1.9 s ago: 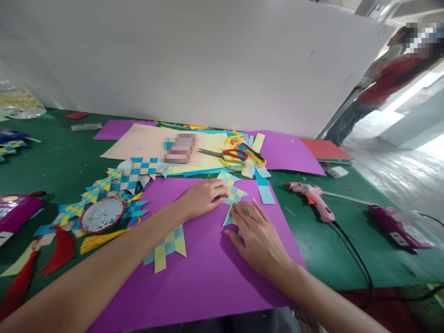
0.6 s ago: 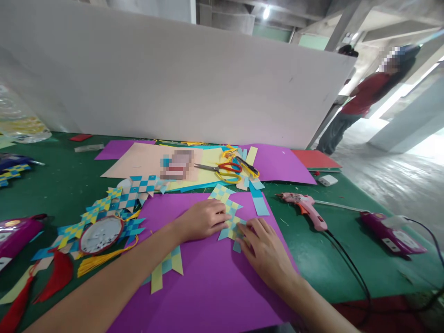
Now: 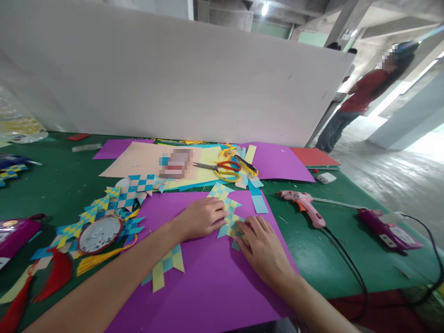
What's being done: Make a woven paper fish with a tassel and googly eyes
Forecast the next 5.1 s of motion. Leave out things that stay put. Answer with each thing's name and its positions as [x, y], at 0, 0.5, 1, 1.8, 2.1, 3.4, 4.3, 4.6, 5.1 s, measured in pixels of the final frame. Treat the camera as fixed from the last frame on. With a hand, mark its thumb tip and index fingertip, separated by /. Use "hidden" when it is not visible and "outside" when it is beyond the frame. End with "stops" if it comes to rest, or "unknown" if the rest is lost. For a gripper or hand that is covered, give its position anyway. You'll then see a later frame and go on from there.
chain of woven yellow-blue paper pieces: [228, 208] [227, 208] [227, 208] [225, 207] [223, 213] [218, 191] stops
single woven yellow-blue paper piece: [166, 264] [166, 264] [166, 264] [166, 264] [166, 264] [166, 264] [166, 264] [162, 258] [218, 260]
left hand: [227, 221]/[226, 219] [226, 224]/[226, 218] [227, 223]/[229, 217] [220, 191]/[212, 174] [224, 195]/[216, 176] [220, 210]/[224, 205] [207, 200]/[214, 197] [203, 198]/[210, 194] [214, 212]/[221, 207]
right hand: [237, 236]/[235, 227] [236, 237]/[234, 224] [236, 236]/[236, 219] [234, 238]/[236, 219] [239, 230]/[239, 215] [250, 222]/[242, 215] [285, 212]/[281, 207] [169, 330]/[169, 269] [228, 286]/[224, 271]

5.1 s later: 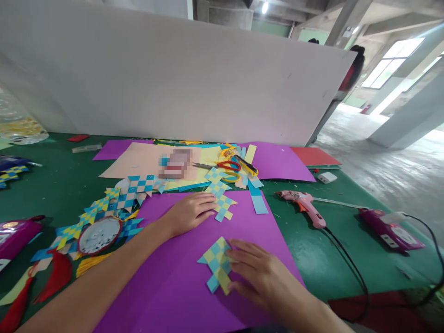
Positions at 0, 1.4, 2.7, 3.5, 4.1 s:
single woven yellow-blue paper piece: [217, 261] [231, 257] stops
pink hot glue gun: [305, 203] [269, 194] [249, 199] stops
right hand: [227, 287]/[223, 272] [270, 205]/[278, 201] [257, 210]/[260, 203] [255, 213]/[257, 206] [259, 213]/[261, 208]

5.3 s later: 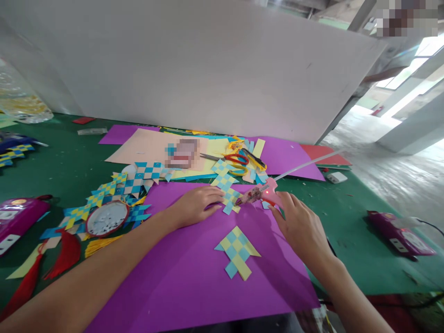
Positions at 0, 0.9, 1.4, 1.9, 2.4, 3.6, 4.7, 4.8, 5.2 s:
single woven yellow-blue paper piece: [237, 249] [237, 249] [237, 249] [237, 249] [237, 249] [232, 264] [231, 213] [231, 214] [232, 216]
pink hot glue gun: [265, 193] [262, 191] [267, 193] [272, 196] [310, 194] [305, 202] stops
right hand: [273, 206]/[275, 201] [264, 204]/[273, 196] [268, 207]/[277, 200] [276, 212]/[284, 205] [307, 200]/[317, 196] [238, 332]/[238, 276] [244, 224]/[233, 218] [244, 226]/[233, 220] [233, 225]/[232, 210]

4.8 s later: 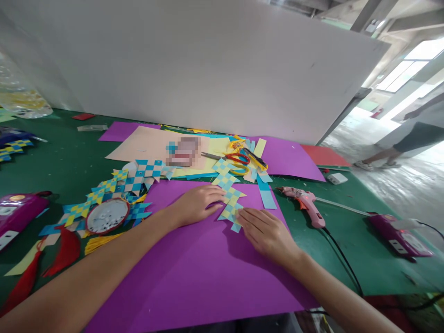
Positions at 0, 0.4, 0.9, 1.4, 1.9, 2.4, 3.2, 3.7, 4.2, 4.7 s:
left hand: [223, 206]/[228, 201] [222, 206]/[227, 201] [222, 206]/[227, 202] [222, 206]/[228, 201] [222, 206]/[228, 201] [223, 206]/[229, 201] [223, 206]/[229, 201] [222, 206]/[229, 202] [222, 206]/[229, 201] [228, 212]/[235, 206]
right hand: [246, 225]/[234, 219] [235, 224]/[234, 209] [230, 224]/[227, 212] [227, 230]/[225, 214] [227, 231]/[223, 213] [225, 232]/[225, 207] [228, 231]/[227, 204] [229, 232]/[226, 211] [238, 222]/[233, 205] [260, 201]/[254, 191]

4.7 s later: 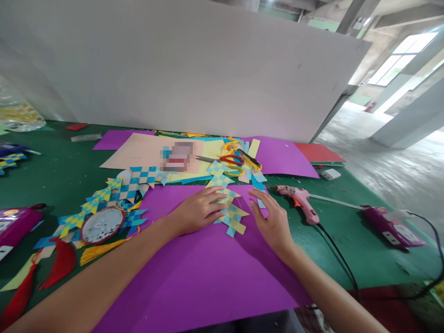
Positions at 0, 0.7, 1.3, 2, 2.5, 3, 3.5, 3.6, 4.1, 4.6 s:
single woven yellow-blue paper piece: [234, 217] [230, 215] [232, 221] [217, 211] stops
bunch of yellow tassels: [232, 146] [232, 146] [232, 146] [232, 146] [232, 146] [229, 144] [239, 122] [239, 117] [225, 88] [195, 202]
left hand: [223, 214]/[230, 208] [213, 193]/[212, 175] [215, 184]/[211, 171] [215, 172]/[214, 157] [213, 190]/[217, 185] [209, 187]/[216, 185] [210, 190]/[216, 187] [209, 191]/[216, 189] [206, 182]/[206, 167] [211, 181]/[213, 184]
right hand: [253, 202]/[247, 192] [245, 207]/[240, 195] [239, 209]/[234, 199] [245, 205]/[238, 203] [256, 150]/[252, 153] [232, 135]/[233, 133] [242, 100]/[241, 104] [242, 95]/[241, 99] [222, 64]/[227, 68] [205, 157]/[207, 165]

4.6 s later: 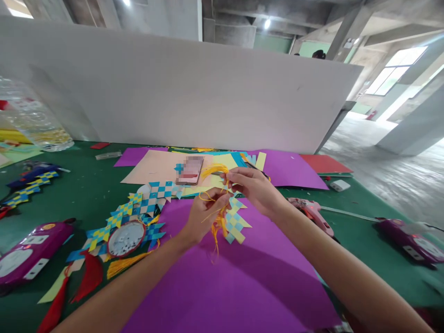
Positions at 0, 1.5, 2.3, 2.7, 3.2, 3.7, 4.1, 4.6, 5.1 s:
bunch of yellow tassels: [219, 215] [215, 218] [217, 220] [220, 184] [252, 180] stops
single yellow tassel: [216, 170] [238, 189] [256, 172] [261, 173] [246, 182] [248, 185] [242, 208] [285, 272] [255, 264]
left hand: [230, 195]/[231, 198] [227, 198]/[227, 185] [227, 206]/[234, 192] [230, 160]/[230, 155] [240, 162]/[240, 165] [253, 194]/[250, 201] [244, 216]/[239, 231] [240, 248]/[249, 225] [236, 246]/[244, 223]
right hand: [226, 174]/[227, 181] [241, 193]/[250, 199] [258, 180]/[264, 183] [261, 174]/[262, 182] [247, 186]/[245, 183] [251, 183]/[248, 186] [254, 195]/[252, 198] [306, 280]/[291, 295] [251, 239]/[249, 231]

